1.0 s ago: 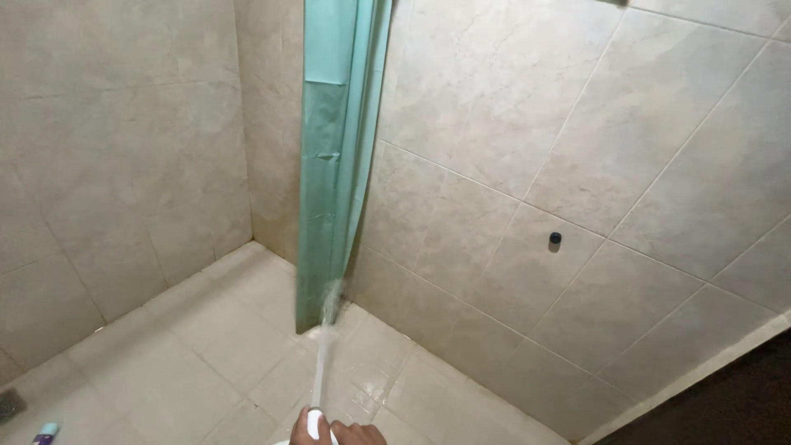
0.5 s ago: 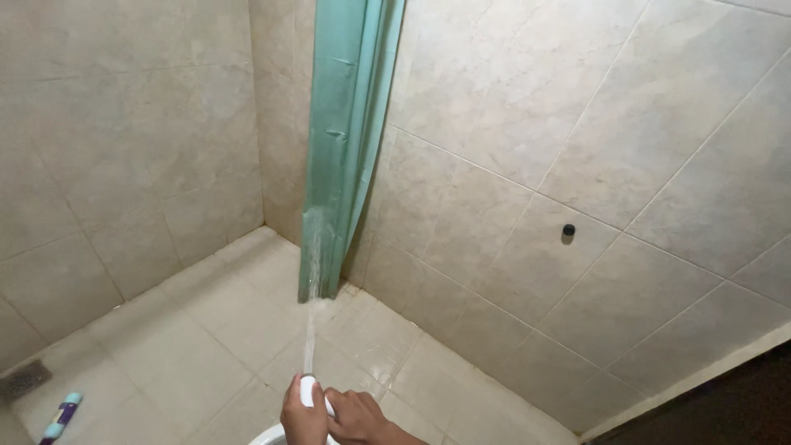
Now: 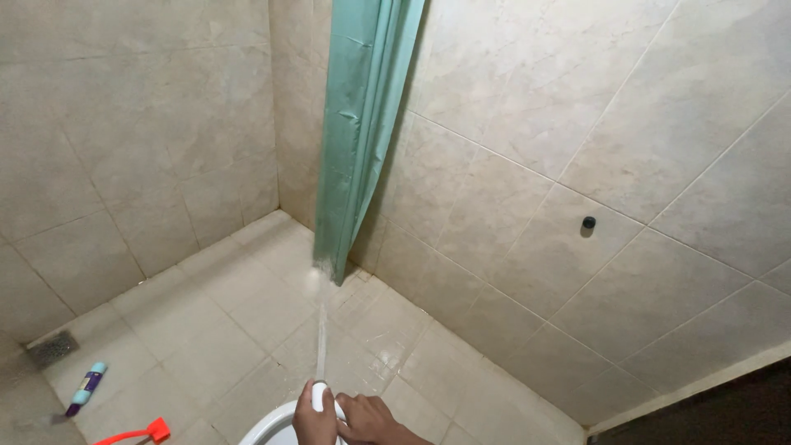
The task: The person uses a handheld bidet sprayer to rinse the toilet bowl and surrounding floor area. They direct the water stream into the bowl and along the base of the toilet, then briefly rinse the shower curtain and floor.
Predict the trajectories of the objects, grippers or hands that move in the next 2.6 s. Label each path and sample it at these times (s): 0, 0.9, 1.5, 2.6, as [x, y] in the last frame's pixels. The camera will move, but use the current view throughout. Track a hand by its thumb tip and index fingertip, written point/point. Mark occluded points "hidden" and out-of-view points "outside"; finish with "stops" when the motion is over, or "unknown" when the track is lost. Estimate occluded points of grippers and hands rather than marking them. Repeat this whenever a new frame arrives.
white handheld bidet sprayer: [320, 397] [328, 373] [330, 338] [326, 350]
left hand: [328, 388]/[310, 379] [332, 365]/[320, 353] [333, 332]/[321, 311] [327, 347]/[319, 331]
right hand: [332, 419]/[340, 404] [337, 398]/[349, 385] [340, 360]/[352, 350] [329, 378]/[333, 365]

